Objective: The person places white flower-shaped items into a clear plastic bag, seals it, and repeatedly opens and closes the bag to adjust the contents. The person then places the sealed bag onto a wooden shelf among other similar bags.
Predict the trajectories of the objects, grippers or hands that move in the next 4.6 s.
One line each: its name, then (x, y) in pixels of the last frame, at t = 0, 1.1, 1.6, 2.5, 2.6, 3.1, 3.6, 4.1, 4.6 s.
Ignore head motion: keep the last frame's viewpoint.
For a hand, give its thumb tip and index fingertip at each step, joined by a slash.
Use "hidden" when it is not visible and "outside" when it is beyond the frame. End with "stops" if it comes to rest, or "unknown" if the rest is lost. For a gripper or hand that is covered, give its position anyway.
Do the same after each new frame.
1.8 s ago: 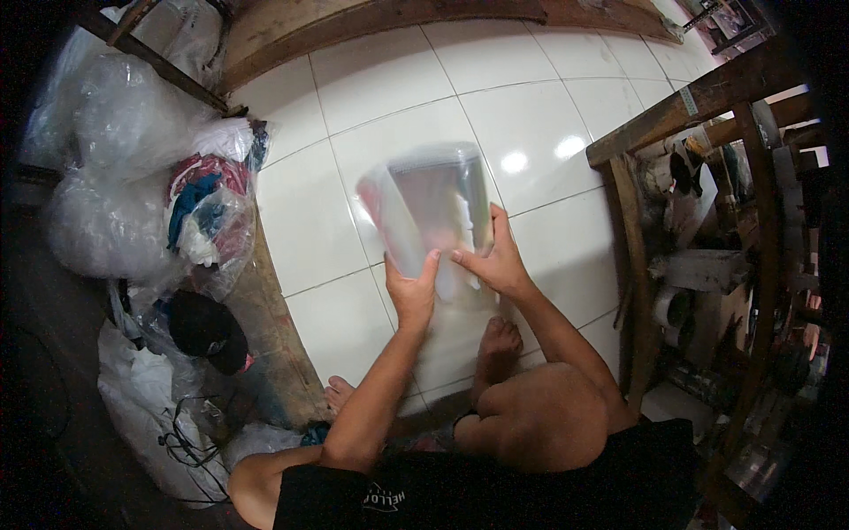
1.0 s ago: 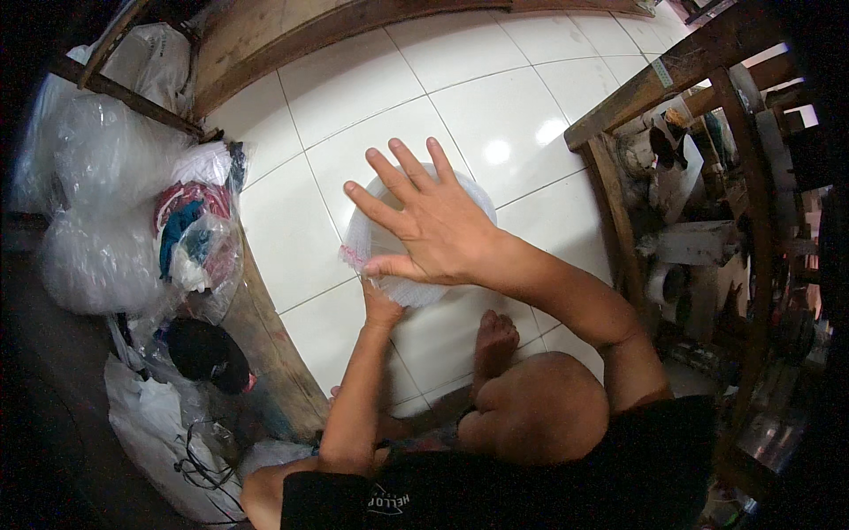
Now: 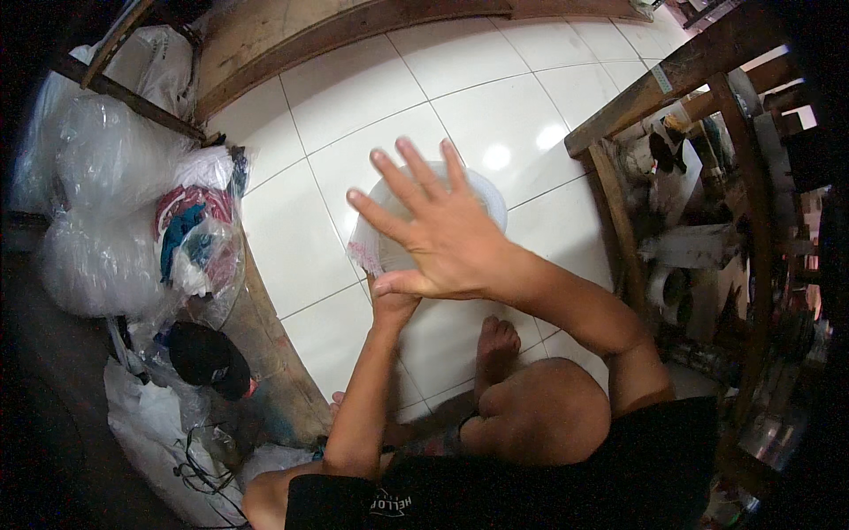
stack of clear flower-printed bags with red seal strip: (427, 228) (430, 220) (425, 224) (436, 222) (439, 221) (446, 207) (412, 242) (415, 248) (411, 197)
left hand: (428, 290)/(418, 271) (432, 275)/(395, 240) (398, 285)/(386, 250) (393, 231)/(391, 234) (390, 229)/(387, 231) (361, 189)/(358, 188) (335, 244)/(333, 250) (340, 251)/(343, 257) (321, 242)/(320, 237)
right hand: (380, 281)/(361, 186) (515, 138)/(515, 70) (433, 299)/(442, 264) (469, 275)/(478, 255) (474, 271)/(482, 253) (530, 219)/(509, 215) (486, 233)/(487, 225) (488, 232)/(482, 224) (507, 224)/(510, 207)

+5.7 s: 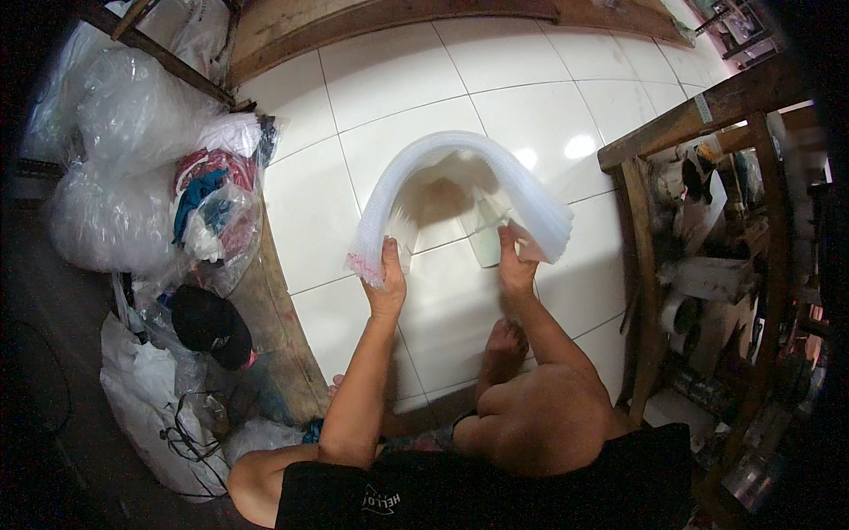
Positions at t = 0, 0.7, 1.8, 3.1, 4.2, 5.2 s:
stack of clear flower-printed bags with red seal strip: (451, 179) (333, 167) hidden hidden hidden hidden
left hand: (389, 241)/(385, 237) (274, 236)/(294, 234) unknown
right hand: (500, 230)/(505, 222) (436, 106)/(441, 93) unknown

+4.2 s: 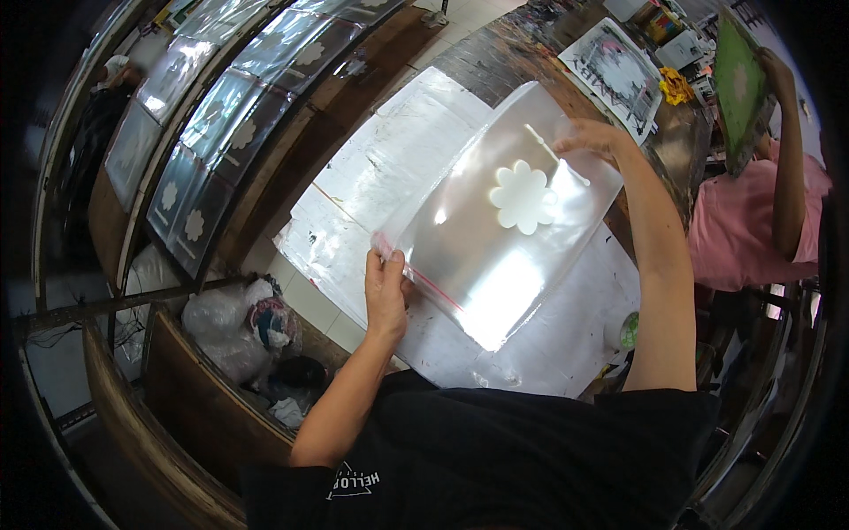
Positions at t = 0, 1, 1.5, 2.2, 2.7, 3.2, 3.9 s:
stack of clear flower-printed bags with red seal strip: (504, 219) (515, 215) (525, 223) (496, 214) (493, 211) (493, 209) (494, 220)
left hand: (397, 251)/(398, 243) (394, 240)/(377, 224) (390, 240)/(364, 222) (477, 161)/(460, 152) (482, 152)/(469, 157) (474, 151)/(467, 158) (470, 173)/(453, 163)
right hand: (559, 150)/(553, 135) (559, 142)/(554, 138) (560, 135)/(570, 124) (573, 217)/(571, 213) (587, 218)/(576, 218) (585, 221)/(582, 224) (588, 220)/(574, 215)

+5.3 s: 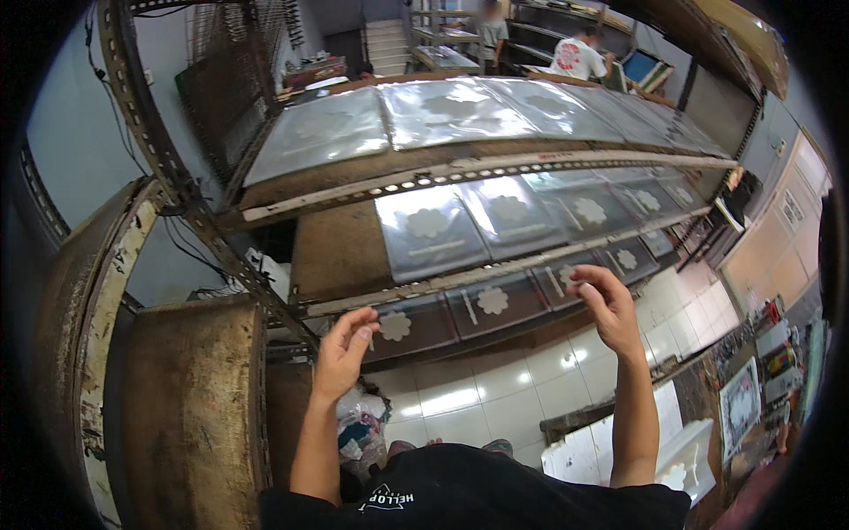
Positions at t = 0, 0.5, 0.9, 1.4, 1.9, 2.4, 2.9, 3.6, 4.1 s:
left hand: (366, 330)/(369, 311) (264, 133)/(250, 134) (280, 153)/(261, 154) (284, 149)/(269, 153) stops
right hand: (587, 288)/(580, 270) (374, 110)/(389, 104) (356, 120)/(378, 118) (355, 120)/(371, 116) (352, 115)/(366, 113) (337, 111)/(349, 110) (362, 119)/(367, 110) (348, 100)/(351, 99) (353, 100)/(354, 87)

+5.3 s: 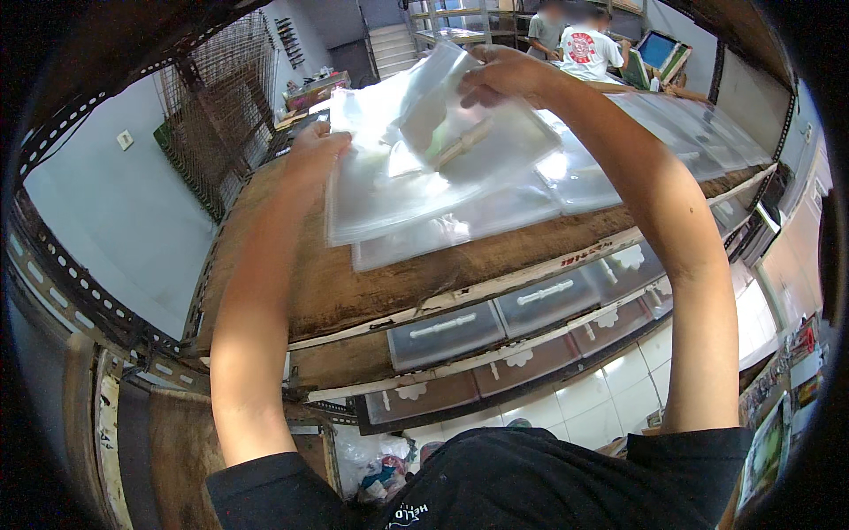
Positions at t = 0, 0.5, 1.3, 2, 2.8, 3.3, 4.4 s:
clear plastic bags with white flower print: (424, 152) (444, 173) (443, 179) (440, 182) (445, 175) (445, 171) (360, 172)
left hand: (345, 139)/(341, 135) (369, 159)/(360, 153) (407, 167)/(379, 162) (385, 168)/(365, 161) (389, 136)/(375, 138) (378, 152)/(375, 151) (278, 158)/(283, 133)
right hand: (462, 85)/(453, 71) (492, 137)/(496, 125) (494, 150)/(501, 131) (491, 155)/(497, 133) (486, 151)/(499, 133) (484, 153)/(500, 134) (413, 140)/(412, 145)

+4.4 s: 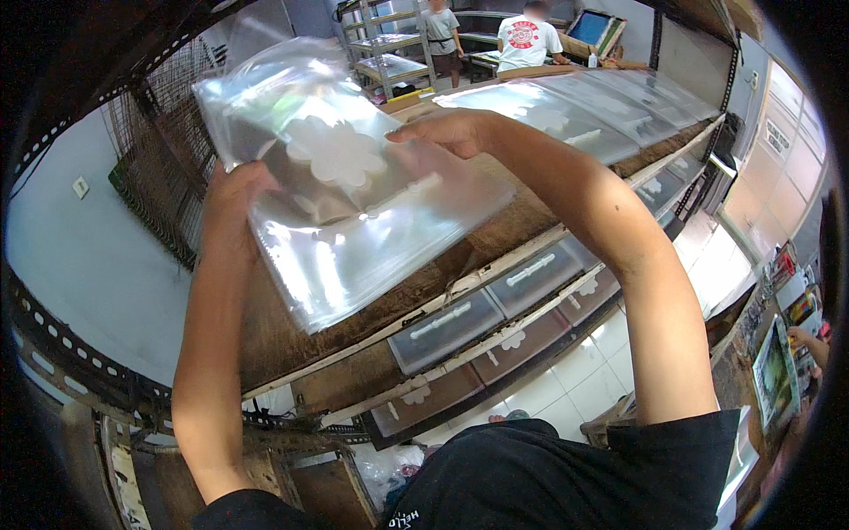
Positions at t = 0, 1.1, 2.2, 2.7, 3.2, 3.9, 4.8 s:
clear plastic bags with white flower print: (345, 179) (538, 127) (527, 142) (529, 139) (527, 142) (495, 155) (518, 136)
left hand: (263, 172)/(261, 148) (481, 97)/(477, 102) (484, 128)/(453, 125) (490, 99)/(469, 102) (467, 115)/(460, 114) (431, 122)/(412, 112) (436, 85)/(439, 90)
right hand: (391, 142)/(388, 148) (564, 93)/(559, 92) (553, 112)/(550, 107) (555, 114)/(549, 108) (553, 110)/(556, 110) (521, 114)/(520, 117) (556, 105)/(536, 88)

